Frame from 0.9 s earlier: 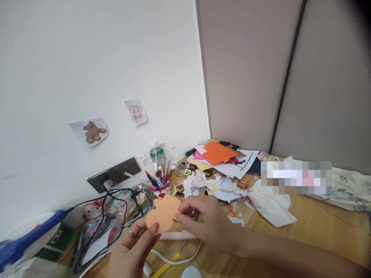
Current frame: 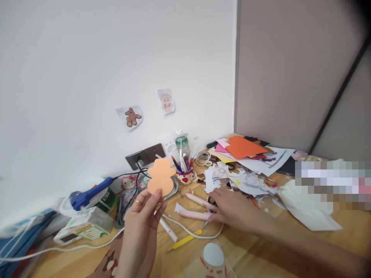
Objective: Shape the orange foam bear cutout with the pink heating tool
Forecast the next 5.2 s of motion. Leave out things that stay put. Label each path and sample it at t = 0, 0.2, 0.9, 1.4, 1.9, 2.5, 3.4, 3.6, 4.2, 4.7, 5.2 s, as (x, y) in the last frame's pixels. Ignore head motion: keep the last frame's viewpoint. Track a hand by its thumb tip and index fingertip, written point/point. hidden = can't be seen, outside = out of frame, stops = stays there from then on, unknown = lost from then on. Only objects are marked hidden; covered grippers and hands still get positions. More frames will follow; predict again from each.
orange foam bear cutout: (162, 177) (166, 177) (171, 179) (187, 187) (187, 186) (186, 187) (185, 187) (186, 186) (182, 186) (177, 184) (185, 190)
pink heating tool (mini flat iron): (203, 211) (202, 211) (211, 182) (206, 189) (207, 188) (210, 182) (207, 186) (207, 185) (215, 174) (221, 172) (215, 192)
left hand: (160, 192)/(155, 190) (163, 192)/(158, 190) (169, 193)/(166, 192) (184, 198)/(181, 200) (183, 199)/(180, 203) (179, 197)/(177, 200) (180, 197)/(177, 198) (180, 198)/(177, 200) (173, 196)/(171, 199) (171, 194)/(167, 197) (183, 200)/(181, 202)
right hand: (213, 217)/(215, 204) (210, 223)/(210, 210) (208, 187)/(202, 186) (206, 192)/(210, 204) (208, 191)/(213, 202) (211, 186)/(216, 198) (209, 191)/(215, 202) (210, 190)/(216, 201) (218, 174)/(224, 189) (219, 170)/(221, 185) (207, 192)/(212, 207)

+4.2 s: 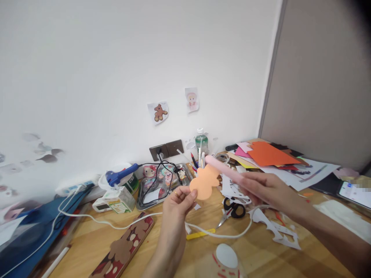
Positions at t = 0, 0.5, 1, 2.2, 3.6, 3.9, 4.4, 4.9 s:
orange foam bear cutout: (205, 182) (200, 179) (208, 186) (207, 193) (209, 195) (206, 201) (206, 197) (204, 192)
pink heating tool (mini flat iron): (237, 177) (244, 176) (235, 196) (232, 192) (234, 186) (226, 195) (228, 191) (233, 184)
left hand: (197, 189)/(193, 192) (195, 188)/(189, 189) (205, 195)/(202, 197) (197, 191)/(197, 193) (202, 192)/(204, 195) (201, 191)/(201, 193) (210, 198)/(208, 196) (206, 195)/(204, 193)
right hand: (245, 177)/(249, 193) (245, 173)/(245, 188) (231, 192)/(234, 207) (230, 193)/(224, 195) (231, 186)/(228, 189) (229, 199)/(225, 198) (229, 196)/(228, 196) (235, 189)/(233, 190)

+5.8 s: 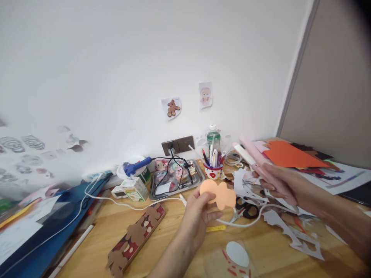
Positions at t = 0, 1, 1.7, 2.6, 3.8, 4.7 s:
orange foam bear cutout: (218, 194) (215, 184) (216, 183) (216, 180) stops
pink heating tool (mini flat iron): (267, 171) (238, 192) (238, 194) (245, 186) (246, 185) (255, 174)
left hand: (215, 195)/(214, 190) (213, 189)/(207, 187) (222, 194)/(219, 196) (212, 187)/(209, 187) (218, 189)/(216, 191) (217, 189)/(213, 192)
right hand: (265, 167)/(255, 177) (238, 197)/(243, 207) (240, 200)/(243, 209) (248, 194)/(247, 201) (253, 194)/(250, 197) (259, 182)/(257, 190)

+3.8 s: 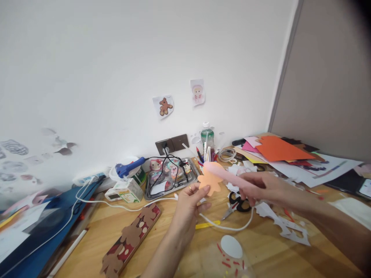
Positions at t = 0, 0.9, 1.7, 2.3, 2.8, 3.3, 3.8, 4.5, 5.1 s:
orange foam bear cutout: (212, 178) (212, 177) (214, 178) (216, 180) (213, 177) (217, 179) (212, 176) (214, 177) (212, 190)
pink heating tool (mini flat iron): (237, 181) (245, 169) (241, 177) (235, 184) (247, 168) (235, 185) (252, 163) (241, 175) (235, 184)
right hand: (243, 189)/(241, 192) (249, 177)/(248, 184) (245, 183)/(247, 191) (240, 191)/(241, 196) (249, 173)/(249, 184) (242, 192)/(240, 196) (252, 169)/(252, 178) (243, 181)/(246, 189) (241, 193)/(239, 197)

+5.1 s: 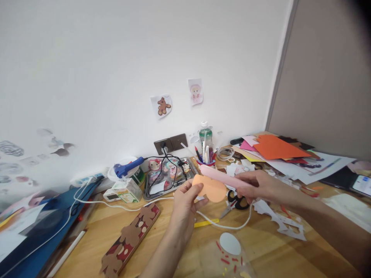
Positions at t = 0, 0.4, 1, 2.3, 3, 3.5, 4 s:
orange foam bear cutout: (210, 188) (210, 186) (212, 188) (214, 180) (216, 180) (212, 180) (210, 180)
pink heating tool (mini flat iron): (233, 181) (231, 185) (231, 185) (240, 172) (233, 182) (240, 173) (236, 177)
left hand: (204, 184)/(201, 183) (215, 190)/(209, 187) (212, 188)/(210, 188) (208, 186)/(206, 189) (213, 188)/(208, 187) (208, 188)/(205, 188) (204, 185)/(201, 184)
right hand: (238, 190)/(237, 194) (234, 191)/(236, 199) (236, 192)/(237, 197) (238, 175)/(239, 183) (236, 188)/(237, 193) (242, 177)/(245, 187) (238, 182)/(242, 191)

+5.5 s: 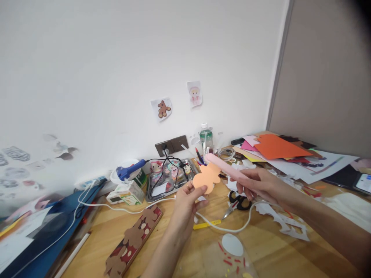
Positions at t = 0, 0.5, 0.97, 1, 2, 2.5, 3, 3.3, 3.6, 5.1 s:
pink heating tool (mini flat iron): (238, 175) (234, 180) (233, 183) (231, 184) (231, 184) (234, 180) (236, 179) (230, 184) stops
left hand: (207, 185)/(205, 183) (207, 186)/(205, 183) (208, 186)/(205, 184) (208, 186)/(205, 184) (213, 190)/(211, 188) (211, 188)/(209, 186) (209, 188)/(208, 185) (208, 187)/(206, 186) (203, 183)/(201, 186) (205, 186)/(201, 190)
right hand: (237, 179)/(233, 185) (234, 184)/(236, 193) (232, 187)/(232, 195) (232, 188)/(231, 196) (232, 189)/(232, 196) (232, 185)/(235, 194) (234, 181)/(237, 192) (230, 189)/(229, 193) (231, 192)/(230, 196) (230, 193)/(231, 197)

